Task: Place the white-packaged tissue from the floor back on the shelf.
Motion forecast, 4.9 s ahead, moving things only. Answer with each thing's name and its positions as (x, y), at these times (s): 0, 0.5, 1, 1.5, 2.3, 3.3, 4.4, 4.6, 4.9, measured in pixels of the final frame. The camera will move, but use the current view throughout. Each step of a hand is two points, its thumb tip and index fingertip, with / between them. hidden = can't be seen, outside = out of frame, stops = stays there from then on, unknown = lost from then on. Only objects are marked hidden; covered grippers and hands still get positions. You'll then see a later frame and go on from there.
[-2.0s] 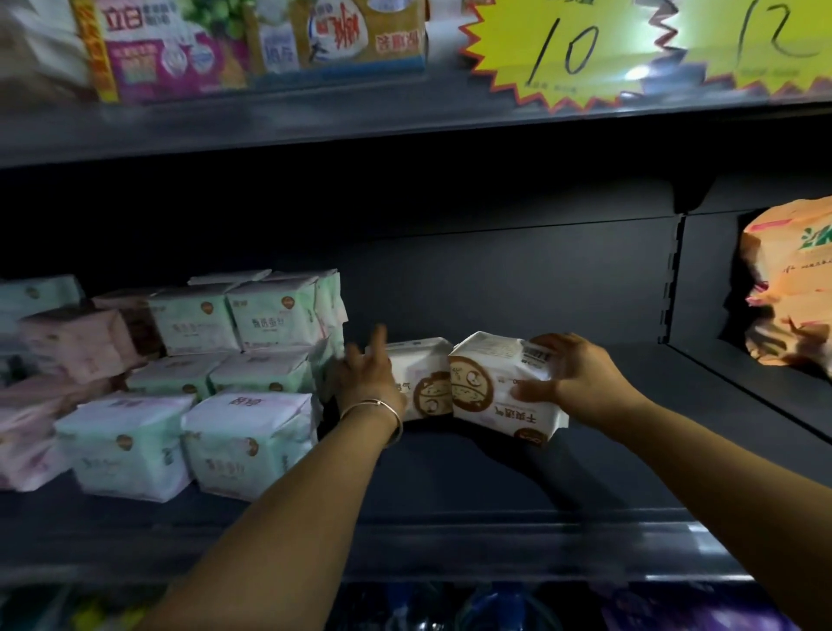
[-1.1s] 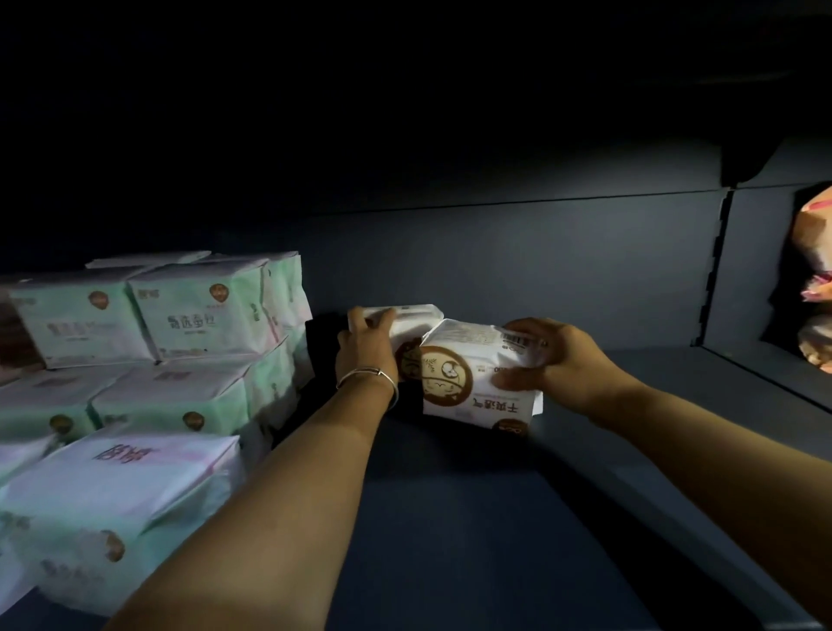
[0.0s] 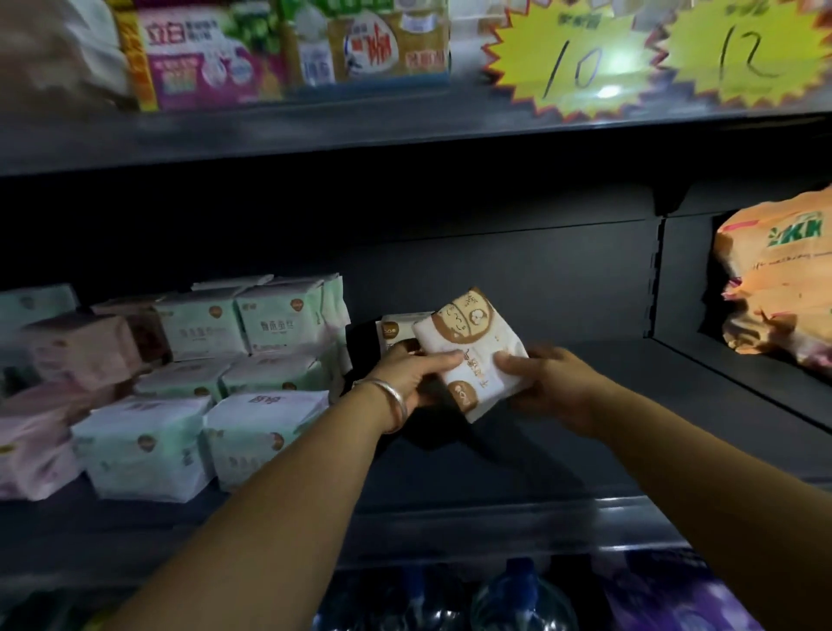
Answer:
white tissue pack with brown logo: (473, 353) (476, 393) (493, 359) (493, 349) (478, 339) (476, 331) stops
left hand: (464, 361)/(460, 340) (477, 389)/(477, 320) (429, 369)/(423, 346) (429, 368)/(420, 344) (422, 378)/(421, 354) outside outside outside outside/(467, 567)
right hand: (492, 364)/(496, 362) (476, 395)/(470, 322) (497, 357)/(515, 318) (507, 345)/(509, 316) (501, 350)/(497, 306) outside outside outside outside/(625, 565)

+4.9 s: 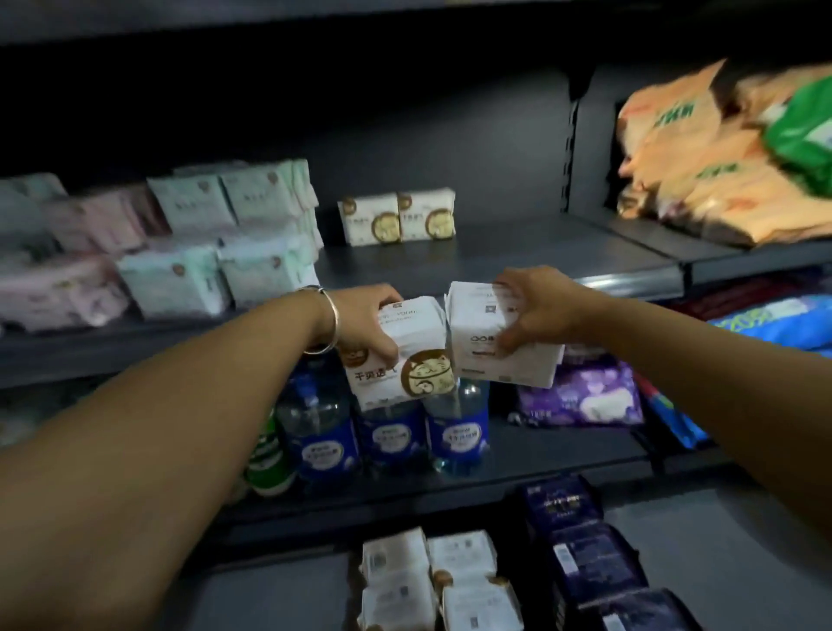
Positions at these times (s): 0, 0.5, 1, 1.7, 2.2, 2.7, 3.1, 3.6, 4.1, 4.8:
white tissue pack with brown logo: (399, 353) (380, 228) (376, 213) (375, 213) (362, 174) (362, 174) (362, 174) (368, 217) stops
white tissue pack with brown logo: (502, 334) (487, 233) (466, 217) (452, 219) (436, 209) (443, 233) (440, 208) (444, 236) (432, 234) (434, 221)
left hand: (396, 360)/(405, 311) (383, 245)/(387, 211) (376, 232)/(378, 199) (378, 224)/(389, 197) (419, 185)/(418, 192) (414, 219)/(425, 190) (430, 224)/(426, 201) (384, 235)/(388, 234) (383, 242)/(389, 236) (386, 331)/(391, 313)
right hand: (494, 346)/(491, 295) (474, 241)/(477, 186) (455, 222)/(454, 175) (442, 224)/(448, 183) (445, 233)/(446, 171) (443, 222)/(467, 173) (428, 200)/(466, 144) (443, 231)/(438, 191) (435, 232)/(424, 193) (436, 331)/(429, 313)

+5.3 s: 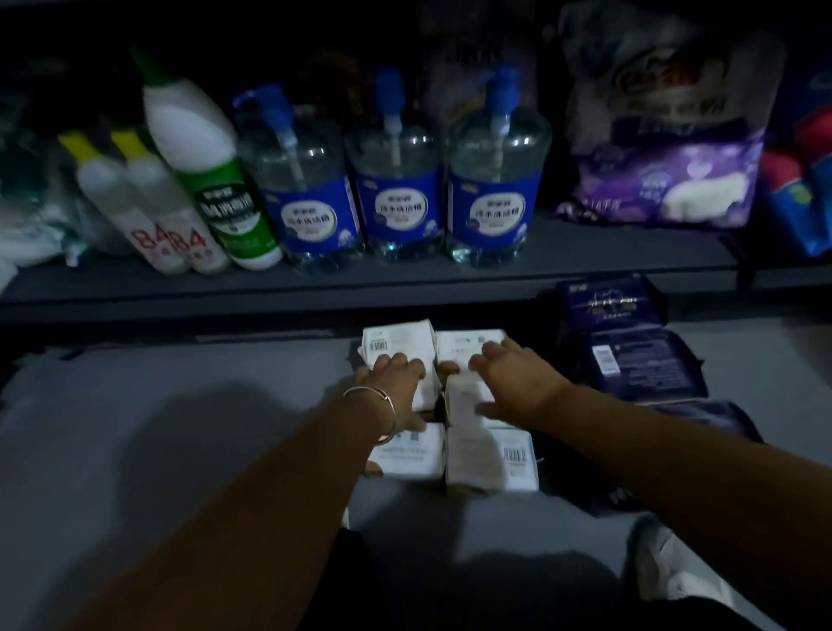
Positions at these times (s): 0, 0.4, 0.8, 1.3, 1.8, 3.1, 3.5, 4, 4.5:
white tissue pack with brown logo: (406, 453) (410, 452) (402, 395) outside outside outside outside outside outside
white tissue pack with brown logo: (491, 459) (474, 457) (511, 411) outside outside outside outside outside outside
left hand: (424, 421)/(421, 371) (399, 481)/(415, 414) (396, 408)/(408, 365) outside outside outside outside outside outside
right hand: (471, 403)/(468, 360) (482, 480)/(472, 416) (500, 423)/(490, 375) outside outside outside outside outside outside

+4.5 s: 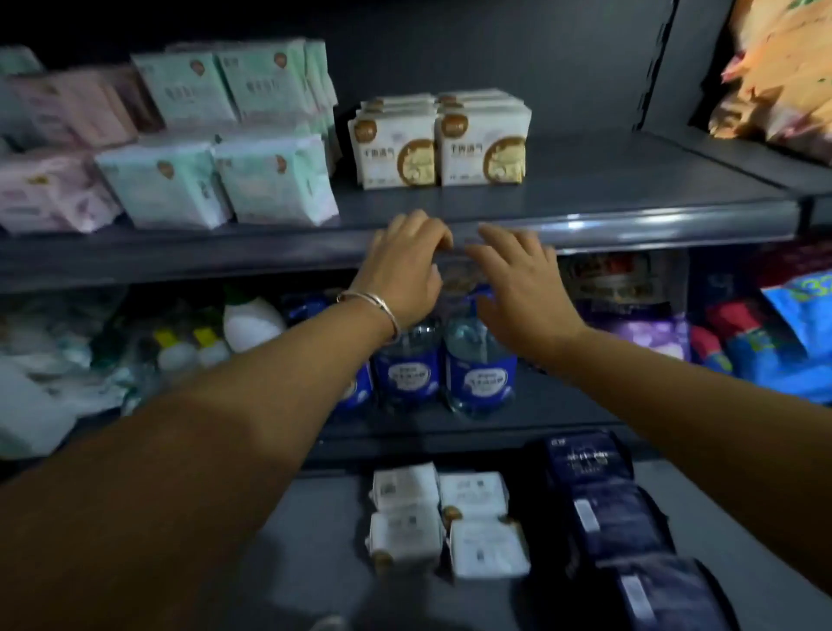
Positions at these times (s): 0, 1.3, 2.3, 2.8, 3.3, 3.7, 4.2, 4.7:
white tissue pack with brown logo: (406, 537) (415, 551) (409, 222) (393, 32) (401, 38) (404, 55) (401, 54) (383, 11)
white tissue pack with brown logo: (487, 548) (478, 560) (554, 197) (521, 15) outside (493, 4) outside outside
left hand: (430, 267)/(443, 246) (413, 579)/(413, 518) (408, 223)/(432, 197) (405, 49)/(409, 4) (399, 52)/(403, 17) (409, 65)/(414, 8) (400, 47)/outside outside
right hand: (485, 295)/(470, 258) (488, 572)/(477, 525) (542, 222)/(525, 189) (514, 72)/(516, 23) (502, 29)/outside (500, 38)/outside (506, 44)/outside (496, 56)/outside

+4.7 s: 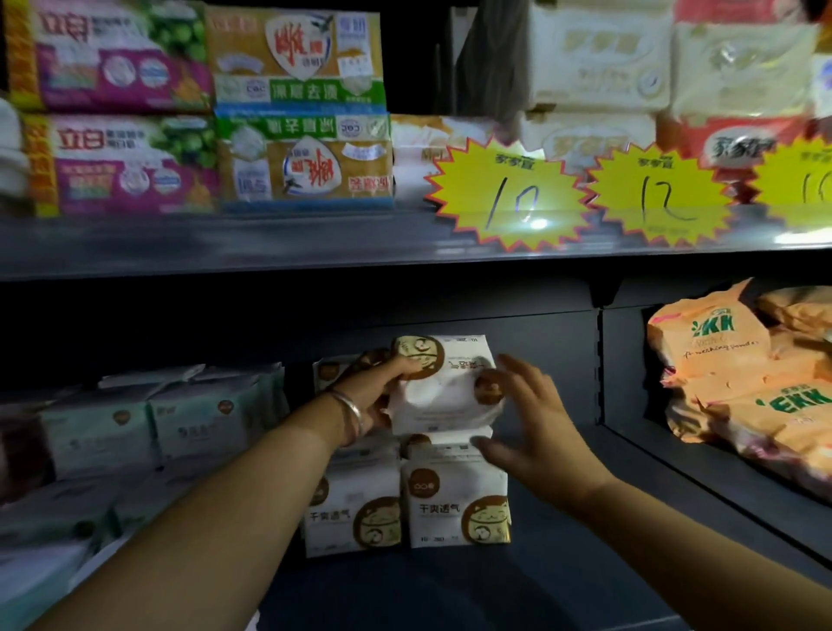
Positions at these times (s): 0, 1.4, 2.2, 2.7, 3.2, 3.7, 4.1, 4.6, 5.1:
white tissue pack with brown logo: (445, 384) (424, 384) (436, 386) stops
white tissue pack with brown logo: outside outside outside outside outside outside outside outside (403, 490)
white tissue pack with brown logo: outside outside outside outside outside outside outside outside (536, 513)
left hand: (426, 366)/(424, 361) (360, 417)/(372, 404) (395, 532)/(380, 497) outside outside outside outside outside (364, 516)/(391, 433)
right hand: (467, 434)/(475, 366) (437, 384)/(421, 344) (446, 568)/(422, 506) outside outside outside outside outside (541, 545)/(540, 476)

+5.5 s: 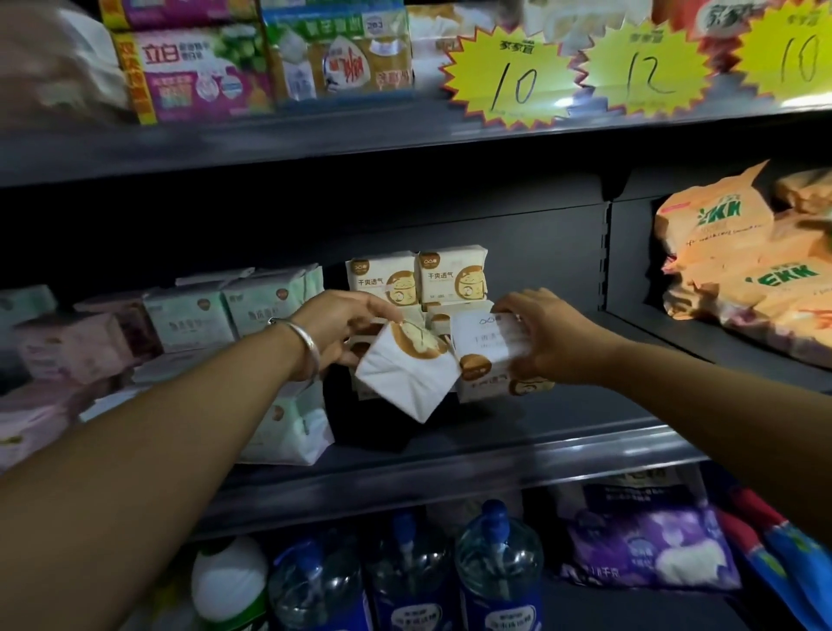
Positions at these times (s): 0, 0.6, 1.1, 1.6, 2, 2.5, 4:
white tissue pack with brown logo: (407, 368) (398, 380) (404, 313) (402, 361) (398, 384) (399, 390) (418, 413)
white tissue pack with brown logo: (497, 351) (472, 361) (489, 344) (500, 351) (507, 363) (499, 357) (543, 400)
left hand: (378, 324)/(403, 321) (403, 343)/(384, 319) (386, 349)/(353, 300) (395, 379)/(363, 325) (382, 399)/(394, 343) (422, 342)/(434, 315) (604, 625)/(619, 586)
right hand: (502, 366)/(488, 309) (482, 371)/(464, 315) (493, 361)/(494, 305) (506, 361)/(501, 300) (506, 376)/(505, 315) (505, 360)/(515, 333) (688, 565)/(660, 507)

